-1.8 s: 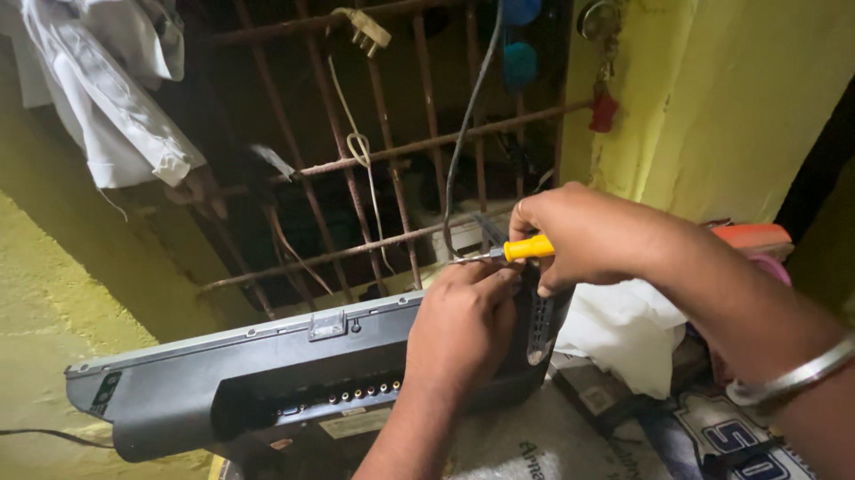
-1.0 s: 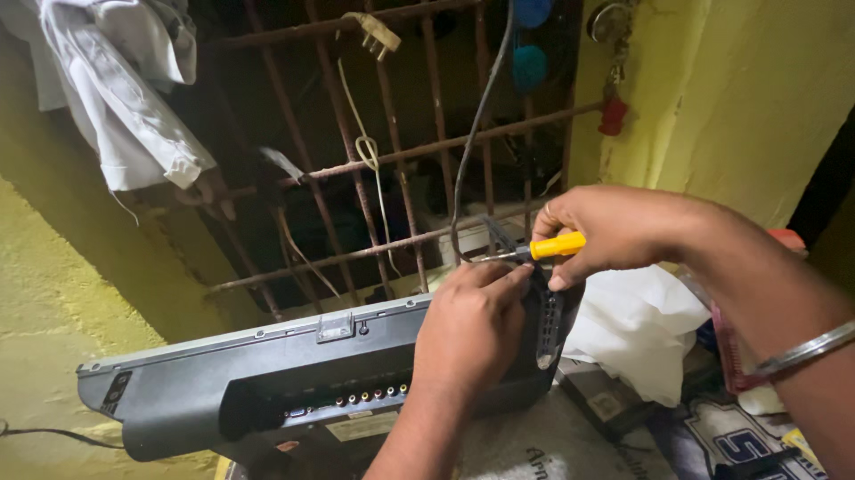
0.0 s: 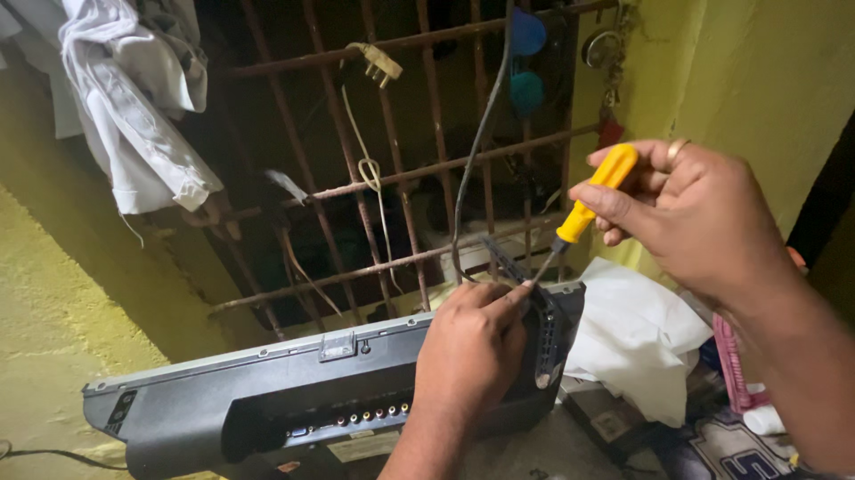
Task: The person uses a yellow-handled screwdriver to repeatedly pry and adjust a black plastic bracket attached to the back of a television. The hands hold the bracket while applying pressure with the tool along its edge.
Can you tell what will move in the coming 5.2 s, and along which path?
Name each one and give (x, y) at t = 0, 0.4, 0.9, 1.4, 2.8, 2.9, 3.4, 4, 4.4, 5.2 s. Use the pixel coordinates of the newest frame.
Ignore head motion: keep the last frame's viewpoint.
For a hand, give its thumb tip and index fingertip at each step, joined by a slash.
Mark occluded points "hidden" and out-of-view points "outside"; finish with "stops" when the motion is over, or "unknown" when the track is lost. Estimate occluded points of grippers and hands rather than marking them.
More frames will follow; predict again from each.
yellow-handled screwdriver: (577, 221) (567, 245) (566, 251) (556, 261) stops
right hand: (587, 195)/(594, 170) (567, 225)/(569, 172) (560, 233)/(562, 180) (557, 250)/(552, 190) (556, 218)/(546, 187) (559, 215)/(551, 183) (542, 225)/(552, 170) (543, 224)/(543, 190) (545, 217)/(552, 189) (560, 216)/(549, 188)

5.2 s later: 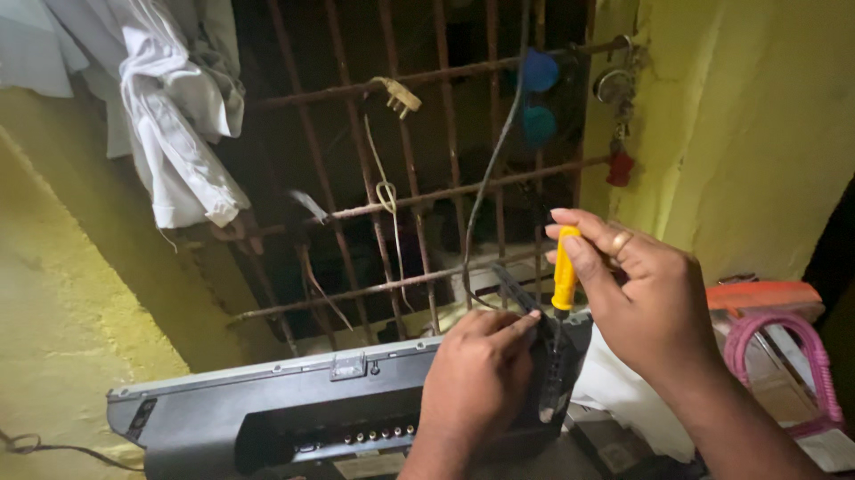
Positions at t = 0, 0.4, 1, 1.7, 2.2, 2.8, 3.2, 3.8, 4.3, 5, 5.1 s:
yellow-handled screwdriver: (564, 292) (559, 295) (554, 297) (547, 302) stops
right hand: (569, 243)/(559, 216) (549, 254)/(559, 222) (539, 251)/(558, 216) (543, 269)/(550, 238) (550, 266)/(552, 243) (551, 255)/(547, 234) (539, 266)/(551, 239) (542, 270)/(551, 245) (542, 259)/(535, 234) (552, 251)/(545, 237) (555, 262)/(547, 241)

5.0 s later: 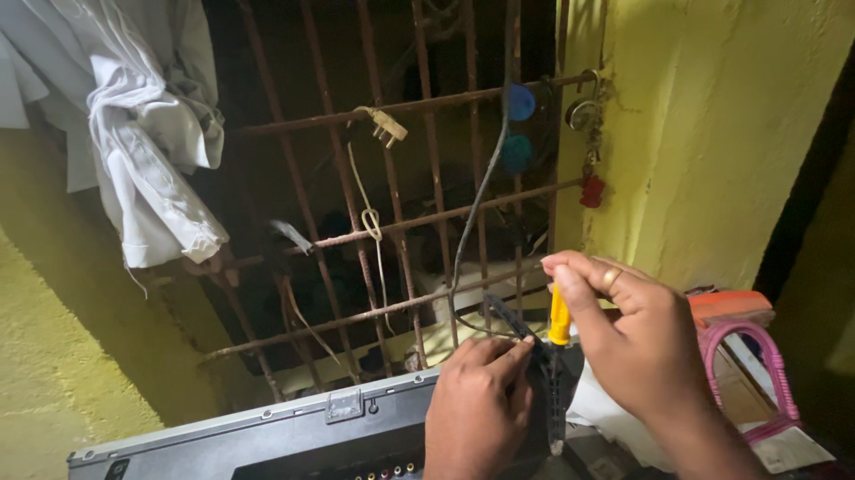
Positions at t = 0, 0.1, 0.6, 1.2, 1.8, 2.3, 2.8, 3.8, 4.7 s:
right hand: (563, 273)/(552, 259) (564, 284)/(552, 262) (550, 294)/(560, 266) (558, 287)/(564, 269) (562, 286)/(555, 261) (554, 289)/(563, 262) (550, 286)/(561, 272) (549, 284)/(555, 259) (567, 278)/(562, 259)

